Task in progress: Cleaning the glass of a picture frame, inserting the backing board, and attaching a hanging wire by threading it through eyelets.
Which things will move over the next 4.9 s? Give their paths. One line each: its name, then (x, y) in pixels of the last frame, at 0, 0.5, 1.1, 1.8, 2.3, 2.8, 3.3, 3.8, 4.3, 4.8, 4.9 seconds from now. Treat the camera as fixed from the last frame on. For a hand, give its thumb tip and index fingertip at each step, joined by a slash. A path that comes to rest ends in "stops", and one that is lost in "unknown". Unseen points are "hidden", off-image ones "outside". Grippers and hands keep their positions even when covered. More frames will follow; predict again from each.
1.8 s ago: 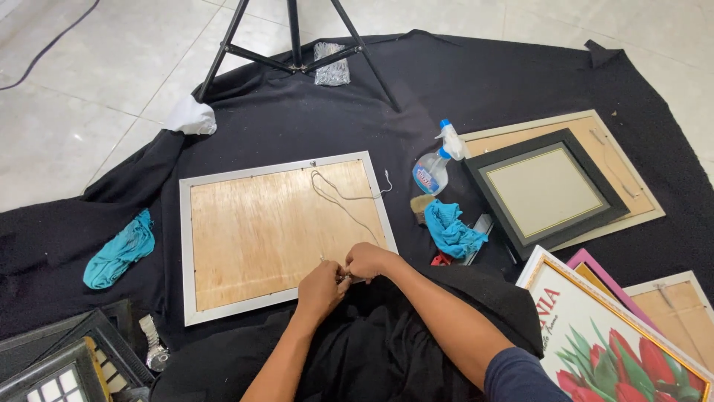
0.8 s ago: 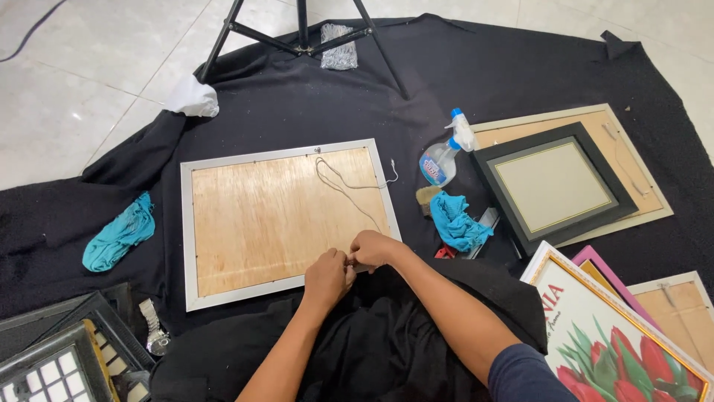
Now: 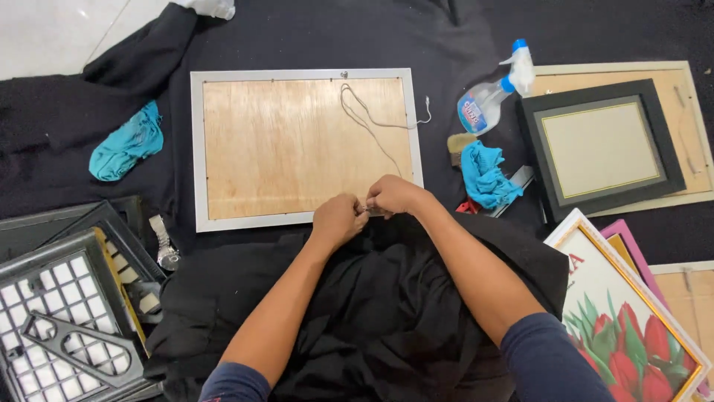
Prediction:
left hand: (369, 215)/(359, 216) (367, 217)/(357, 212) (370, 219)/(363, 224) (363, 225)/(360, 230) (354, 185)/(360, 190) (364, 210)/(362, 207) (363, 209)/(360, 207) (369, 214)/(359, 210) (365, 205)/(367, 216) (357, 185)/(362, 196) (355, 184)/(361, 193)

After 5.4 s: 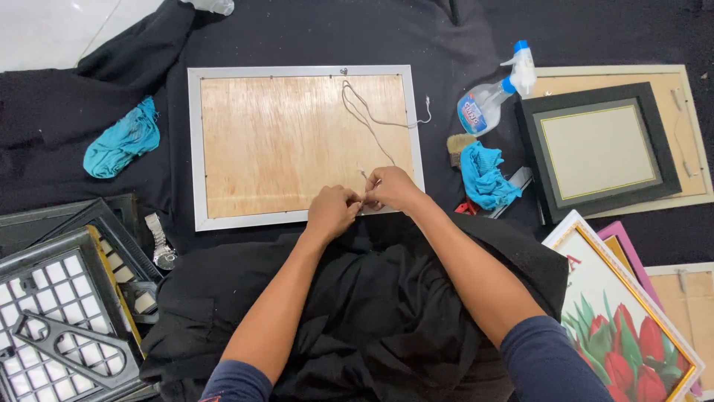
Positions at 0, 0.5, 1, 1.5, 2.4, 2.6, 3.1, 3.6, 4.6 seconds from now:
thin grey hanging string: (375, 136) (374, 136) (377, 136) (381, 138) (379, 145) (381, 141) (391, 142) stops
left hand: (359, 206)/(358, 203) (361, 203)/(357, 204) (364, 205)/(358, 204) (366, 210)/(360, 212) (366, 218)/(357, 226) (365, 205)/(356, 221) (365, 207)/(358, 212) (378, 196)/(377, 192) (372, 191)/(376, 192)
right hand: (363, 198)/(367, 192) (367, 199)/(364, 197) (372, 202)/(368, 207) (379, 199)/(371, 205) (364, 208)/(363, 209) (366, 210)/(366, 209) (384, 192)/(385, 194) (379, 185)/(380, 193) (376, 185)/(372, 190)

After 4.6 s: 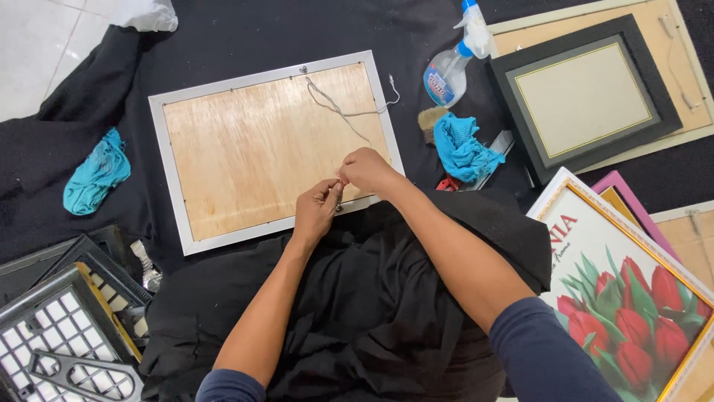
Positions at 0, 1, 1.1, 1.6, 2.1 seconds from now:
left hand: (341, 184)/(346, 184) (339, 184)/(339, 186) (340, 186)/(338, 188) (350, 200)/(347, 192) (324, 230)/(319, 228)
right hand: (345, 177)/(342, 183) (344, 170)/(341, 170) (345, 167)/(344, 167) (349, 166)/(350, 173) (375, 170)/(374, 171)

